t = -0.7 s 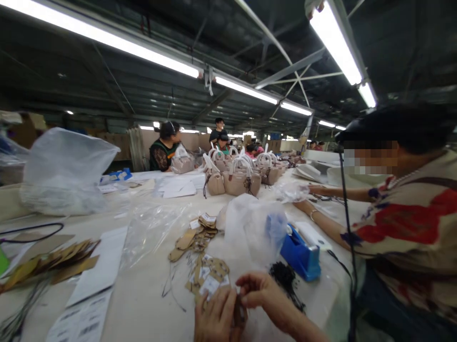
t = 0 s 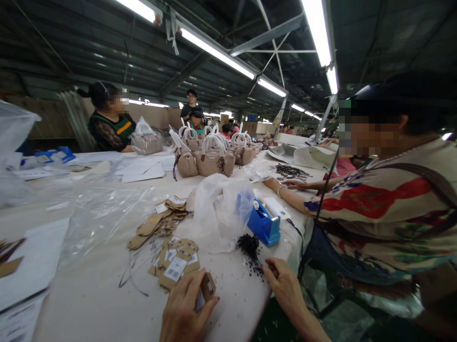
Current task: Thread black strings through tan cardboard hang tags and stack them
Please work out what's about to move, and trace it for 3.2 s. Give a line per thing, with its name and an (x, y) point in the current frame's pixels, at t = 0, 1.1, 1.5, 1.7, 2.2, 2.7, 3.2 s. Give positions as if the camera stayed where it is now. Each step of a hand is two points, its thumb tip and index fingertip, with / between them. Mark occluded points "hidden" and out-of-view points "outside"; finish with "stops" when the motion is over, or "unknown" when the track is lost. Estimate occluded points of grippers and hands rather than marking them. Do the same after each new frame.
tan cardboard hang tag: (207, 285) (205, 288) (199, 309) (197, 317) (191, 319) (186, 310) (185, 312)
thin black string: hidden hidden hidden hidden (218, 301) (218, 271) (208, 281)
right hand: (265, 266)/(264, 264) (266, 282)/(269, 291) unknown

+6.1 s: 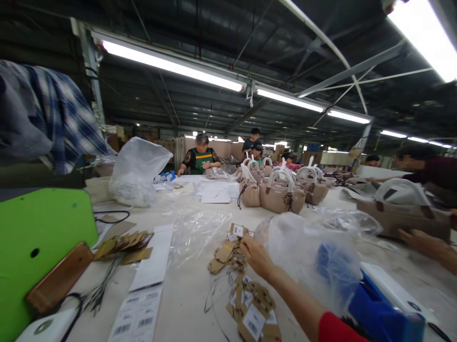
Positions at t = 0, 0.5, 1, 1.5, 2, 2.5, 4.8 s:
tan cardboard hang tag: (252, 321) (252, 321) (252, 321) (254, 323) (250, 324) outside outside
right hand: (243, 243)/(242, 249) (246, 262)/(246, 270) (243, 267)/(236, 269) outside outside outside outside

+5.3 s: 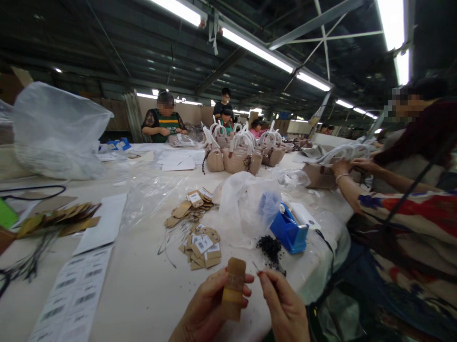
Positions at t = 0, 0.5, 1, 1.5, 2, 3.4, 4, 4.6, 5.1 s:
thin black string: (256, 268) (245, 267) (245, 271) (246, 275) (247, 275) (247, 275) (249, 273) hidden hidden
left hand: (229, 270)/(244, 271) (226, 263)/(240, 269) (230, 267)/(239, 273) (234, 267)/(244, 283) (236, 266)/(247, 284) (236, 267)/(248, 286) (239, 270)/(247, 289) (233, 264)/(243, 279) (239, 272)/(247, 282)
right hand: (264, 276)/(259, 278) (246, 272)/(241, 277) (246, 272)/(243, 287) (246, 271)/(249, 288) (250, 274)/(250, 289) (247, 274)/(249, 287) (249, 272)/(252, 286) (246, 271)/(245, 284) (245, 274)/(243, 287)

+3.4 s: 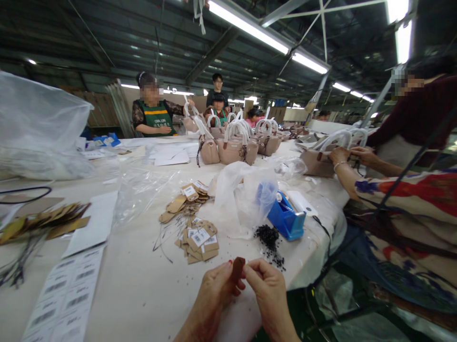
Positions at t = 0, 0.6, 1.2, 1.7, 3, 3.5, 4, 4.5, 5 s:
tan cardboard hang tag: (236, 274) (236, 274) (230, 279) (235, 277) (229, 282) (235, 277) (236, 279) (235, 278) (236, 288)
left hand: (232, 259)/(246, 276) (235, 262)/(245, 280) (229, 257)/(240, 271) (235, 264)/(244, 272) (228, 259)/(240, 263) (234, 263)/(245, 285) (235, 262)/(246, 286) (235, 260)/(245, 288) (247, 283)/(240, 265)

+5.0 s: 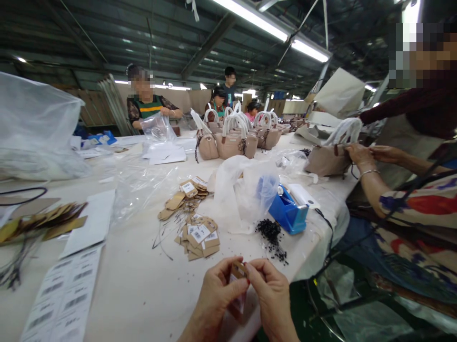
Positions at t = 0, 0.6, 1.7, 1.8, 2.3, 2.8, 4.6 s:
tan cardboard hang tag: (238, 285) (231, 287) hidden hidden hidden (239, 296) (192, 204)
thin black string: (241, 266) (236, 267) (239, 264) (237, 268) (257, 260) (266, 252) hidden
left hand: (248, 280)/(241, 261) (239, 273)/(237, 270) (237, 276)/(245, 278) (238, 279)/(246, 283) (243, 282)/(251, 286) (244, 291)/(251, 285) (225, 254)/(225, 256)
right hand: (247, 264)/(247, 274) (241, 270)/(241, 281) (245, 267)/(238, 267) (244, 271)/(238, 278) (257, 260)/(255, 272) (285, 231)/(283, 236) (202, 212)/(189, 207)

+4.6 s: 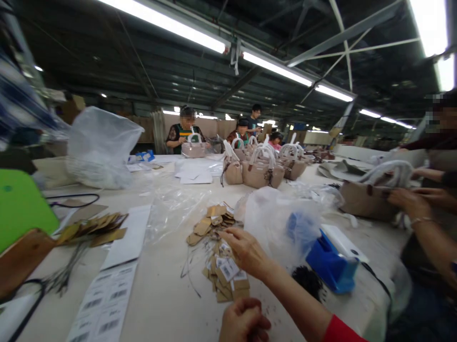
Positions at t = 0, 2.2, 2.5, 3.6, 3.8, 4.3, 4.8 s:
tan cardboard hang tag: (229, 269) hidden hidden (253, 313) (268, 331) outside (257, 331)
thin black string: hidden (279, 331) (286, 312) (284, 314) (288, 316) (283, 315) (287, 312)
left hand: (261, 306)/(257, 306) (284, 335)/outside (272, 327)/outside (249, 299)/(243, 290) (263, 322)/(257, 311) (268, 321)/(267, 317) (252, 297)/(268, 316)
right hand: (234, 245)/(221, 236) outside/(278, 340) (279, 317)/(271, 325) (280, 316)/(270, 325) (284, 317)/(274, 331) (278, 326)/(274, 341) (284, 312)/(276, 315)

